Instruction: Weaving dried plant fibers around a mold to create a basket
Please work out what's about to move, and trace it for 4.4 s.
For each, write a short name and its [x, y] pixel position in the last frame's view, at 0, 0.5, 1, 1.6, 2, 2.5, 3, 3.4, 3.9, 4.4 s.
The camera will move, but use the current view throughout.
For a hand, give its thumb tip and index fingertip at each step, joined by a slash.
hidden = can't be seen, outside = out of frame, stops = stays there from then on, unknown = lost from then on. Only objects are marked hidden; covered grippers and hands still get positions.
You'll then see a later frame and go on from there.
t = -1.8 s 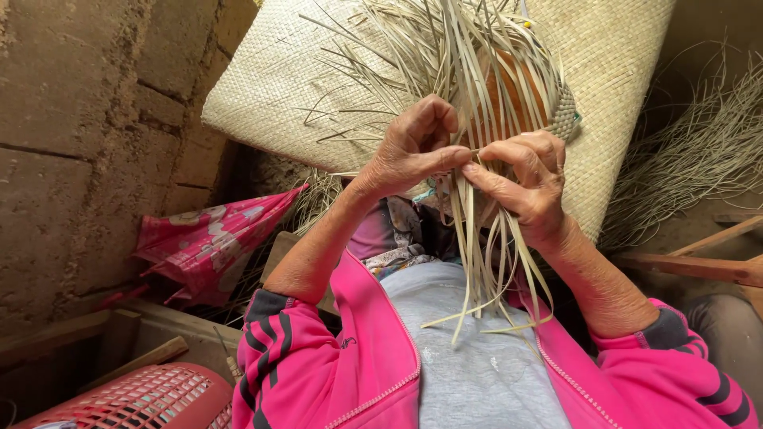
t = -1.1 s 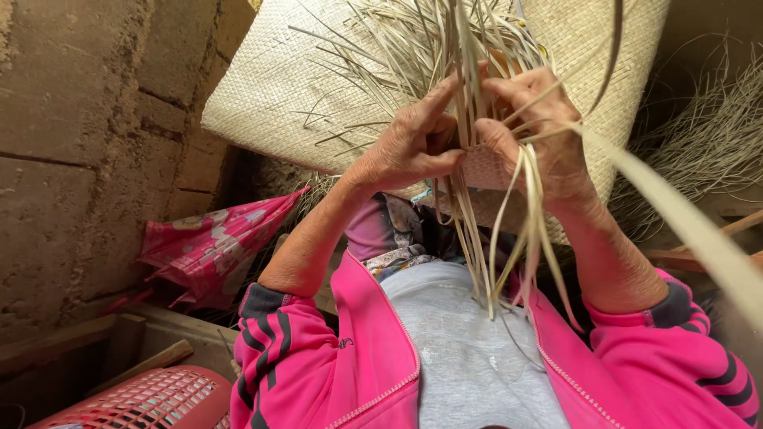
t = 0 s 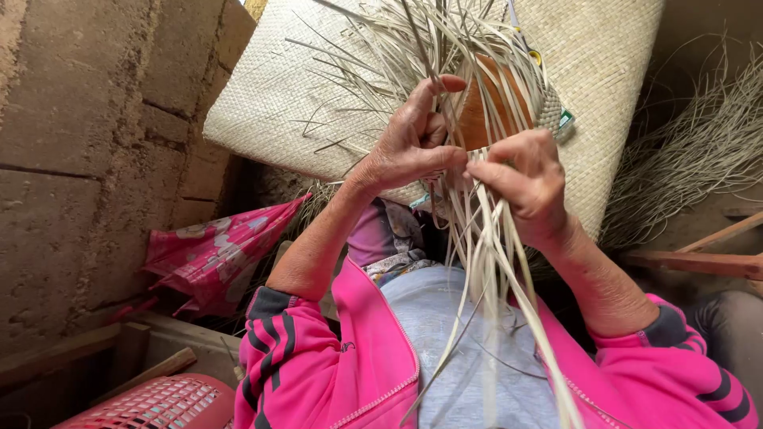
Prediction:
left hand: [467, 152]/[464, 91] [477, 153]/[466, 91] [471, 143]/[464, 88] [488, 148]/[464, 92] [484, 151]/[457, 61] [498, 143]/[492, 64] [497, 140]/[500, 82] [506, 145]/[505, 83] [507, 136]/[508, 80] [514, 141]/[510, 70]
right hand: [466, 174]/[468, 160] [464, 147]/[475, 129] [482, 165]/[480, 150] [489, 177]/[485, 166] [495, 122]/[494, 135] [493, 136]/[505, 138] [498, 166]/[502, 148] [500, 131]/[502, 120] [505, 174]/[506, 157] [512, 148]/[516, 144]

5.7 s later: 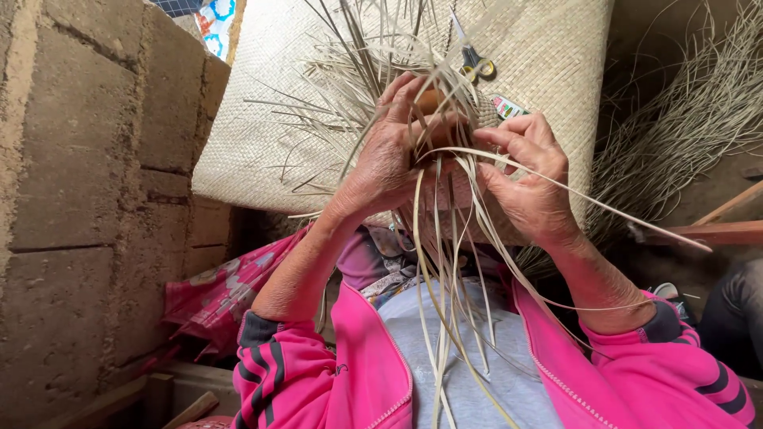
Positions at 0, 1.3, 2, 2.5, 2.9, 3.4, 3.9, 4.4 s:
left hand: [455, 155]/[467, 119] [461, 164]/[435, 107] [441, 170]/[431, 95] [456, 156]/[436, 103] [456, 149]/[433, 105] [468, 156]/[439, 100] [461, 153]/[439, 112] [450, 158]/[442, 117]
right hand: [475, 163]/[476, 132] [475, 161]/[461, 139] [451, 156]/[444, 129] [462, 175]/[470, 178] [470, 147]/[461, 131] [464, 161]/[479, 140] [468, 167]/[468, 154] [473, 146]/[477, 141]

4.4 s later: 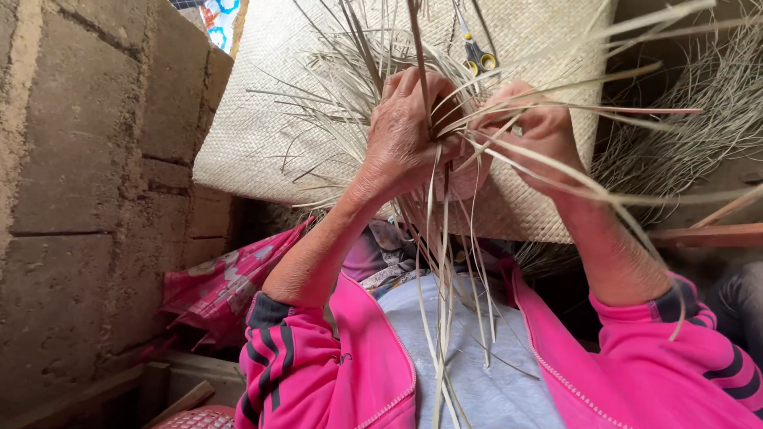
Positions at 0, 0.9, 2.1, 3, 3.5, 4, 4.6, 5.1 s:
partly woven fiber basket on wooden mold: [444, 143] [444, 140] [416, 150] [438, 150] [445, 141] [436, 137] stops
left hand: [452, 146]/[446, 104] [470, 154]/[436, 80] [446, 104]/[446, 84] [356, 5]/[356, 24] [424, 143]/[363, 111] [490, 202]/[486, 162] [483, 196]/[485, 159] [480, 193]/[486, 158]
right hand: [475, 135]/[480, 130] [468, 110]/[467, 115] [443, 142]/[433, 141] [464, 262]/[466, 253] [547, 180]/[591, 139] [493, 151]/[469, 126] [500, 140]/[472, 132] [512, 137]/[487, 135]

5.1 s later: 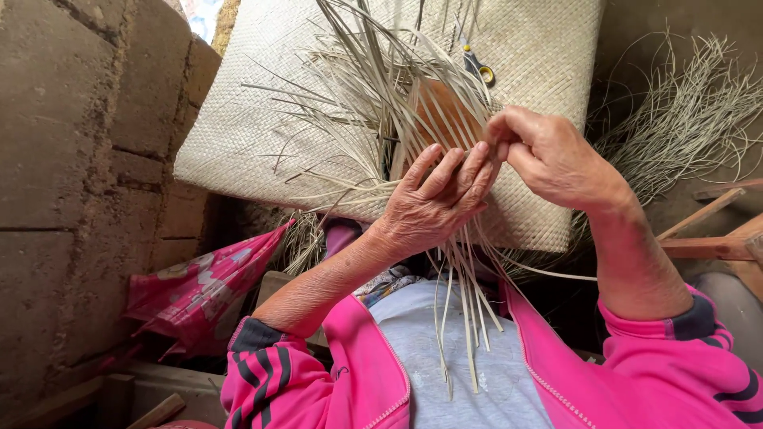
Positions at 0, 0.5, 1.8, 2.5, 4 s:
left hand: [486, 198]/[495, 163] [483, 206]/[487, 173] [452, 153]/[450, 158] [294, 179]/[294, 160] [401, 169]/[397, 177]
right hand: [516, 144]/[492, 141] [462, 182]/[457, 173] [471, 173]/[484, 133] [468, 171]/[471, 140] [474, 168]/[472, 145]

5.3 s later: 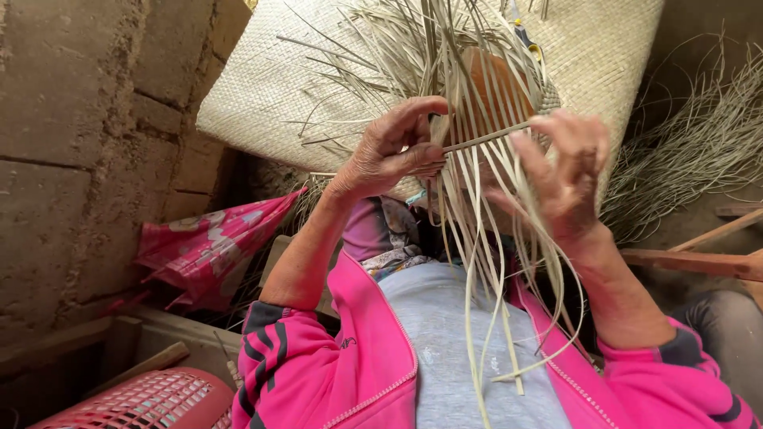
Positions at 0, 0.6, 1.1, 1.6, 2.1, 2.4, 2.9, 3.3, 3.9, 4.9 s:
left hand: [444, 153]/[449, 107] [446, 149]/[448, 117] [457, 155]/[448, 113] [461, 154]/[465, 66] [462, 138]/[460, 80] [467, 141]/[467, 81] [468, 145]/[463, 67] [473, 143]/[465, 74] [480, 136]/[466, 71] [495, 130]/[496, 84]
right hand: [500, 157]/[509, 124] [453, 171]/[454, 167] [450, 141]/[452, 129] [473, 129]/[474, 92] [463, 165]/[461, 156] [469, 153]/[468, 138] [471, 162]/[476, 160] [463, 142]/[474, 120] [481, 143]/[489, 126] [500, 151]/[515, 147]

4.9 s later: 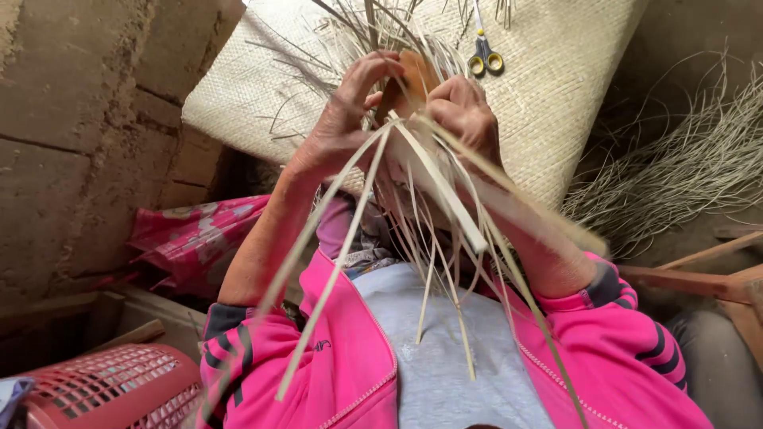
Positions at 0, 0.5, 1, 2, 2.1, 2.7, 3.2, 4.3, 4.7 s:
left hand: [410, 122]/[406, 79] [411, 129]/[412, 80] [418, 130]/[411, 87] [421, 128]/[419, 85] [419, 130]/[420, 87] [405, 118]/[413, 87] [403, 117]/[412, 83] [437, 116]/[419, 85] [424, 110]/[413, 87]
right hand: [429, 145]/[439, 141] [408, 149]/[408, 131] [450, 112]/[427, 136] [407, 150]/[408, 135] [406, 144]/[410, 128] [409, 121]/[413, 105] [405, 129]/[407, 122] [429, 122]/[440, 115] [433, 131]/[432, 129]

